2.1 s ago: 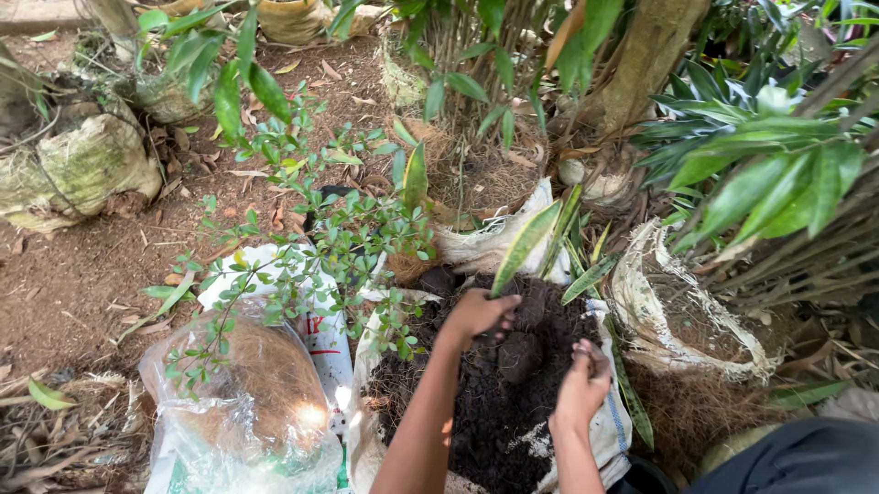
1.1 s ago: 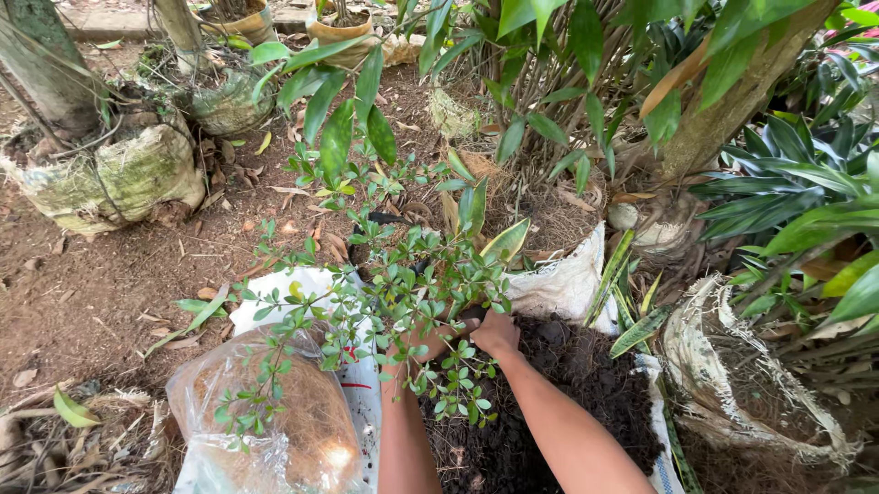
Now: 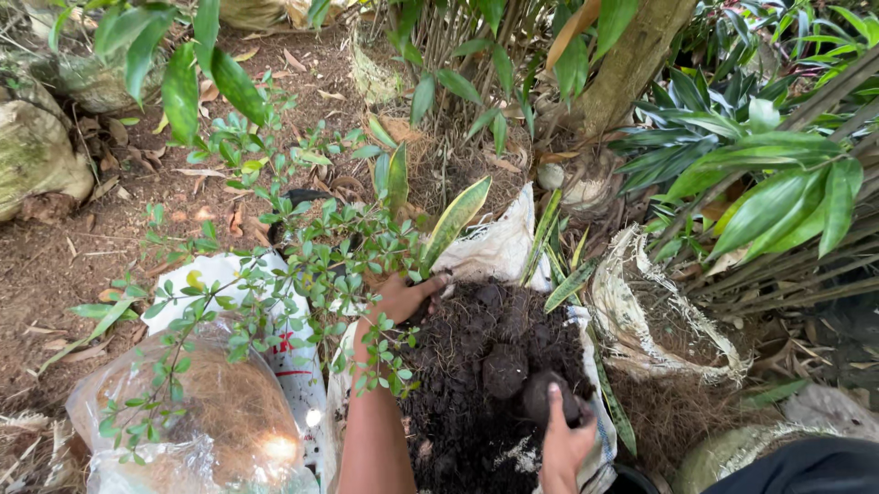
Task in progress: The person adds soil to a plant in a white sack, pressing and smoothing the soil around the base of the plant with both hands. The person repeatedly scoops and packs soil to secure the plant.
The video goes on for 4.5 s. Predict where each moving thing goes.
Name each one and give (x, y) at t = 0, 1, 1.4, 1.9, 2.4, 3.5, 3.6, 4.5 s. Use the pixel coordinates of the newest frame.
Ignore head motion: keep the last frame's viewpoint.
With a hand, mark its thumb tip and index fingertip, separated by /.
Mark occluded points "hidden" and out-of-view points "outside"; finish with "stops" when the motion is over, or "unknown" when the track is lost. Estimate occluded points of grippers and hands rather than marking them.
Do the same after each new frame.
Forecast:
snake plant cutting with soil root ball: (431, 258) (471, 277) (475, 277) (490, 279) (500, 285) (505, 281) (510, 289) (528, 303)
dark soil ball: (548, 397) (532, 413) (533, 419) stops
left hand: (446, 279)/(435, 301) (484, 296)/(467, 316) (489, 295)/(471, 315) (502, 298)/(485, 316) (511, 304)/(493, 321) (516, 301)/(504, 321) (526, 307)/(516, 324) (542, 321)/(533, 341)
right hand: (552, 386)/(571, 394) (514, 414)/(556, 403) (526, 417)/(547, 412) (537, 410)/(557, 407) (550, 404)/(553, 404) (544, 430)/(549, 425) (545, 429)/(549, 428) (663, 386)/(688, 391)

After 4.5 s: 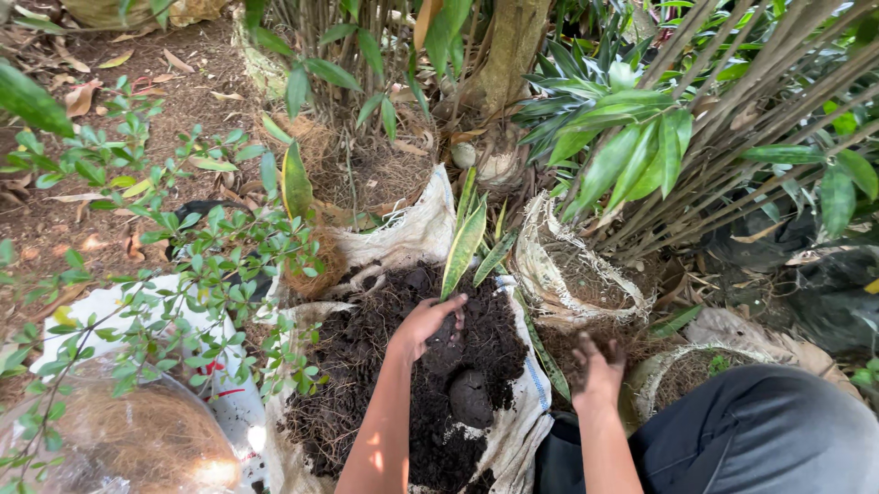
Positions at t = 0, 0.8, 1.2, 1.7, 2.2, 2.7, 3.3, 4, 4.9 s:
snake plant cutting with soil root ball: (450, 283) (420, 276) (426, 274) (441, 287) (450, 298) (446, 295) (446, 295) (450, 299) (495, 298)
dark soil ball: (470, 397) (466, 391) (465, 392) (467, 396) (482, 391) (477, 395) (490, 389) (517, 347) hidden
left hand: (466, 297)/(460, 318) (437, 280)/(437, 297) (444, 282)/(445, 301) (453, 284)/(459, 309) (441, 290)/(466, 319) (444, 287)/(461, 312) (436, 288)/(462, 315) (445, 297)/(479, 311) (493, 308)/(516, 330)
right hand: (585, 338)/(606, 339) (468, 398)/(492, 387) (462, 409)/(485, 396) (487, 372)/(482, 383) (486, 366)/(482, 373) (476, 380)/(475, 374) (488, 377)/(483, 366) (518, 341)/(518, 328) (513, 342)/(516, 328)

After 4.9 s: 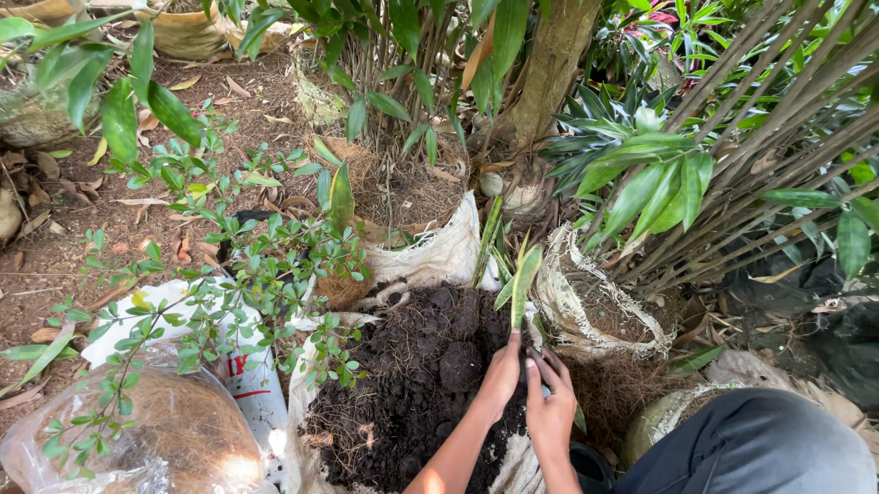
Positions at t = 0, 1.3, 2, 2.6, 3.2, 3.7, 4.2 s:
snake plant cutting with soil root ball: (516, 322) (533, 332) (526, 333) (545, 345) (495, 352) (486, 350) (482, 356)
left hand: (514, 332)/(534, 355) (526, 351)/(521, 328) (534, 339)/(546, 355) (550, 347)/(527, 321) (510, 384)/(510, 379) (498, 400)/(507, 369) (493, 399)/(498, 379)
right hand: (532, 365)/(535, 353) (542, 365)/(527, 354) (546, 354)/(567, 342) (552, 359)/(528, 344) (506, 377)/(489, 374) (491, 380)/(475, 380) (485, 378)/(465, 381)

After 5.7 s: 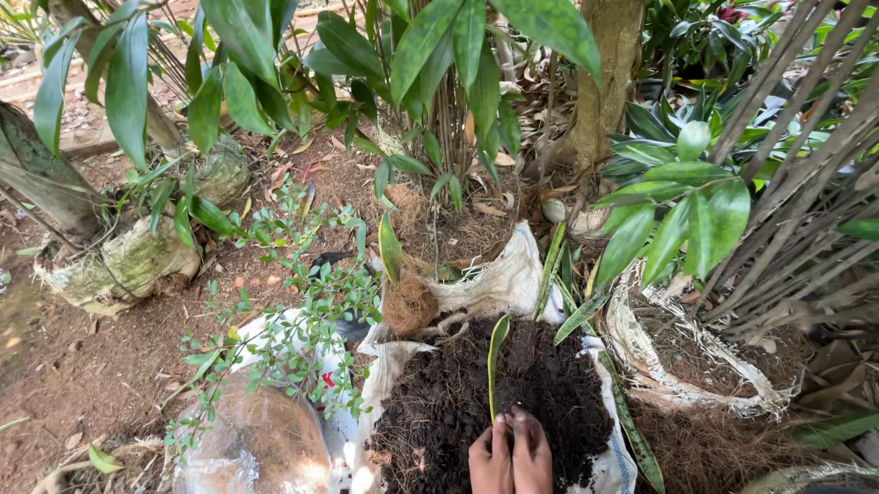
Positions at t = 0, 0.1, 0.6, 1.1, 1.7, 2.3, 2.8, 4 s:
snake plant cutting with soil root ball: (493, 409) (498, 411) (549, 408) (529, 411) (533, 410) (514, 406) (501, 421) (517, 395)
left hand: (500, 417)/(514, 426) (504, 420)/(515, 440) (547, 437)/(531, 405) (516, 445)/(517, 411) (516, 428)/(508, 398) (520, 413)/(521, 422) (516, 418)/(527, 433) (505, 403)/(536, 415)
right hand: (520, 416)/(515, 415) (532, 412)/(513, 415) (560, 423)/(542, 412) (527, 420)/(508, 416) (539, 418)/(522, 413) (539, 411)/(548, 390) (550, 421)/(571, 414) (527, 407)/(537, 386)

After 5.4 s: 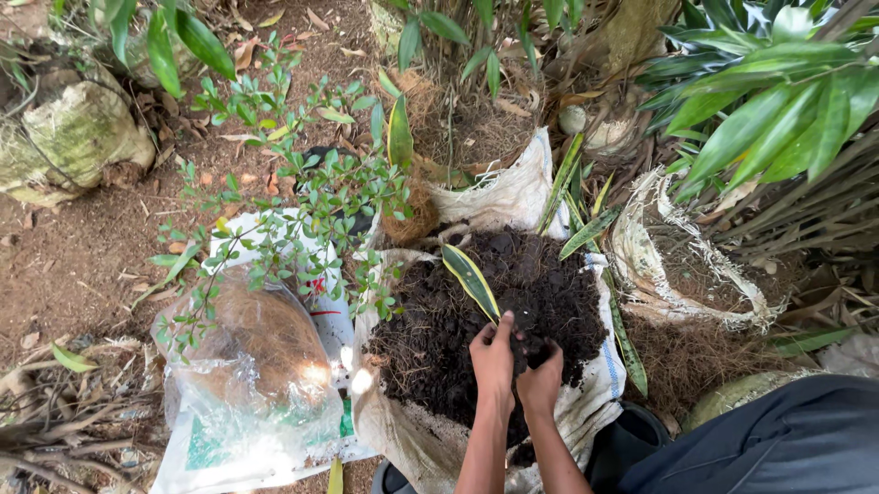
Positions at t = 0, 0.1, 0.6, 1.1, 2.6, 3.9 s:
snake plant cutting with soil root ball: (494, 316) (502, 321) (520, 327) (503, 323) (467, 310) (469, 313)
left hand: (507, 315)/(514, 329) (516, 317)/(522, 329) (535, 325)/(539, 340) (515, 318)/(523, 329) (477, 308)/(489, 313) (476, 312)/(491, 323)
right hand: (521, 350)/(548, 340) (512, 360)/(547, 340) (528, 347)/(526, 347) (517, 352)/(540, 336) (550, 363)/(534, 363) (543, 326)/(526, 345)

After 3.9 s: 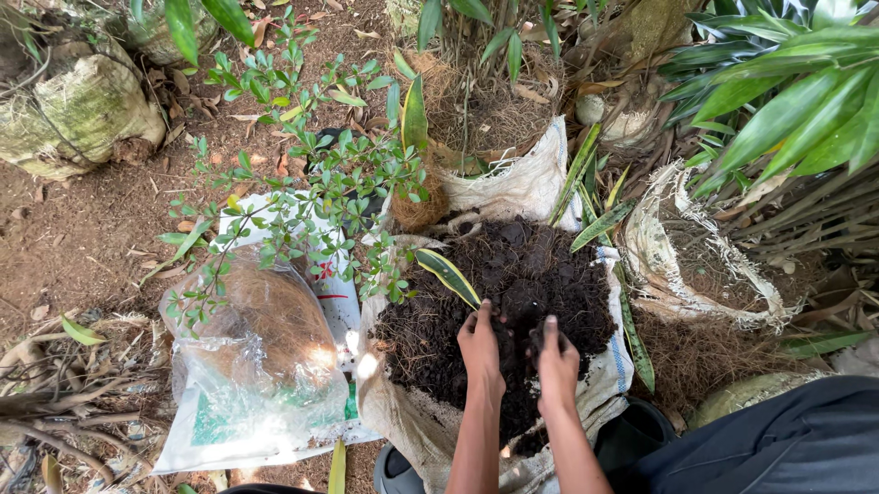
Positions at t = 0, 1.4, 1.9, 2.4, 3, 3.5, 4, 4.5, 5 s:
snake plant cutting with soil root ball: (477, 305) (540, 320) (503, 308) (555, 306) (520, 319) (523, 312) (532, 302) (510, 315) (509, 326)
left hand: (484, 304)/(499, 315) (544, 335)/(534, 331) (510, 315)/(524, 322) (569, 326)/(528, 300) (520, 334)/(507, 298) (521, 326)/(509, 297) (530, 314)/(522, 294) (533, 317)/(528, 317) (527, 324)/(521, 327)
right hand: (551, 320)/(533, 338) (584, 305)/(555, 291) (558, 312)/(520, 309) (566, 316)/(538, 316) (533, 330)/(523, 323) (539, 325)/(521, 322) (550, 322)/(534, 315) (551, 315)/(552, 295) (546, 323)/(532, 310)

